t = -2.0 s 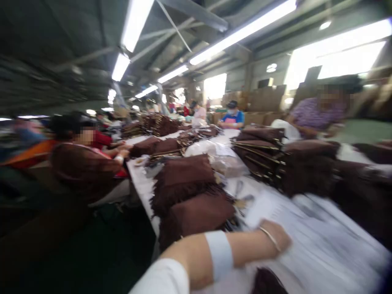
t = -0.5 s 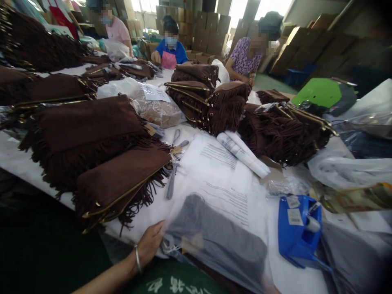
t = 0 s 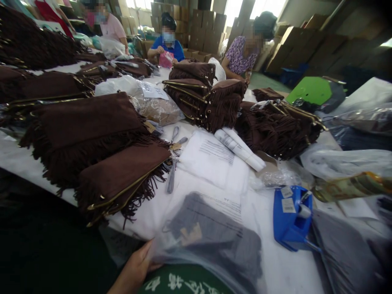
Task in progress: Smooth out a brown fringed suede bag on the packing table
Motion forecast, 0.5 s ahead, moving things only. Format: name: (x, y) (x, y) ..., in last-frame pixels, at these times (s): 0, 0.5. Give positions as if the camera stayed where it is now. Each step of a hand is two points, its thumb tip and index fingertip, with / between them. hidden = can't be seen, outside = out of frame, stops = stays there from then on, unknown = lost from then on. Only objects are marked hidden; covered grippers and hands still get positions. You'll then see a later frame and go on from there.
brown fringed suede bag: (211, 241) (230, 218)
translucent plastic packing bag: (208, 237) (232, 218)
left hand: (159, 248)/(166, 238) (181, 174)/(182, 158)

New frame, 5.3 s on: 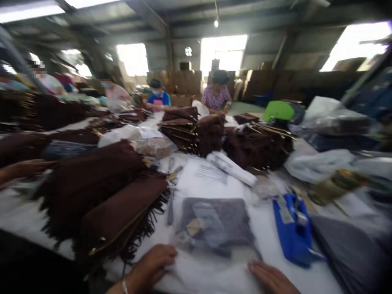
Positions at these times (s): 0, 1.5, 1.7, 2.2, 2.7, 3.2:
brown fringed suede bag: (214, 225) (208, 228) (208, 227) (207, 228) (209, 230) (206, 229)
translucent plastic packing bag: (213, 235) (210, 237) (209, 236) (208, 237) (209, 239) (205, 237)
left hand: (170, 270)/(178, 266) (211, 250)/(207, 247) (211, 251)/(206, 246) (212, 249)/(207, 247) (209, 245)/(205, 248) (208, 246)/(205, 249)
right hand: (259, 284)/(248, 268) (344, 257)/(332, 252) (328, 251)/(315, 247) (327, 247)/(328, 236) (290, 262)/(301, 239) (227, 242)/(224, 214)

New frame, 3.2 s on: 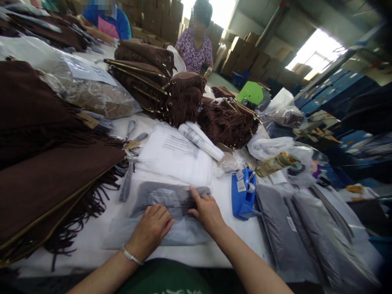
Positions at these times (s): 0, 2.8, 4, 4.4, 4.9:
brown fringed suede bag: (171, 204) hidden (276, 221) stops
translucent plastic packing bag: (170, 212) hidden (276, 221) stops
brown fringed suede bag: (55, 186) outside (154, 171) (178, 202) (177, 213)
left hand: (173, 221)/(170, 224) (63, 198)/(69, 182) (142, 192)/(143, 182) (165, 221)/(163, 222) (126, 270)/(134, 261)

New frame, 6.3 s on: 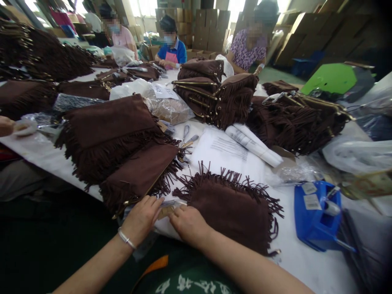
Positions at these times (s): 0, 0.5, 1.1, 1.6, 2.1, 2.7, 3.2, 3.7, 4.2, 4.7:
brown fringed suede bag: (230, 212) (230, 212) (232, 214) (234, 213) (233, 213) (231, 211) (230, 209) (235, 213) (226, 211) (242, 218)
left hand: (160, 208)/(166, 200) (156, 208)/(161, 208) (176, 233)/(169, 234) (202, 235)/(199, 244) (207, 235)/(204, 242) (181, 206)/(184, 211) (201, 185)/(204, 184) (219, 210)/(224, 196) (238, 234)/(260, 232) (247, 240)/(275, 244)
right hand: (172, 221)/(170, 218) (162, 219)/(162, 217) (210, 233)/(205, 210) (208, 228)/(204, 205) (215, 223)/(211, 212) (209, 224)/(203, 208) (213, 232)/(206, 215) (209, 257)/(206, 223) (289, 269)/(268, 259) unknown

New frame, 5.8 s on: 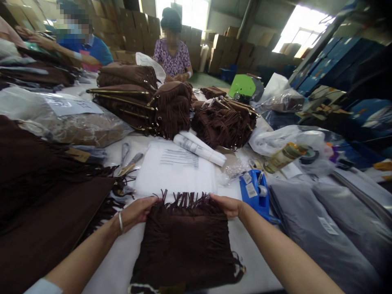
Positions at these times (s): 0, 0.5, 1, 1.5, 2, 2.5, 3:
brown fringed suede bag: (186, 245) (185, 240) (193, 255) (185, 254) (184, 258) (184, 259) (187, 247)
left hand: (158, 198)/(163, 200) (181, 204)/(191, 203) (177, 263)/(189, 243) (142, 207)/(145, 213) (159, 230)/(165, 207) (152, 251)/(172, 235) (156, 212)/(166, 209)
right hand: (209, 194)/(204, 208) (201, 192)/(188, 209) (222, 224)/(201, 226) (186, 260)/(176, 238) (185, 260)/(177, 241) (169, 240)/(159, 224) (160, 267)/(150, 241)

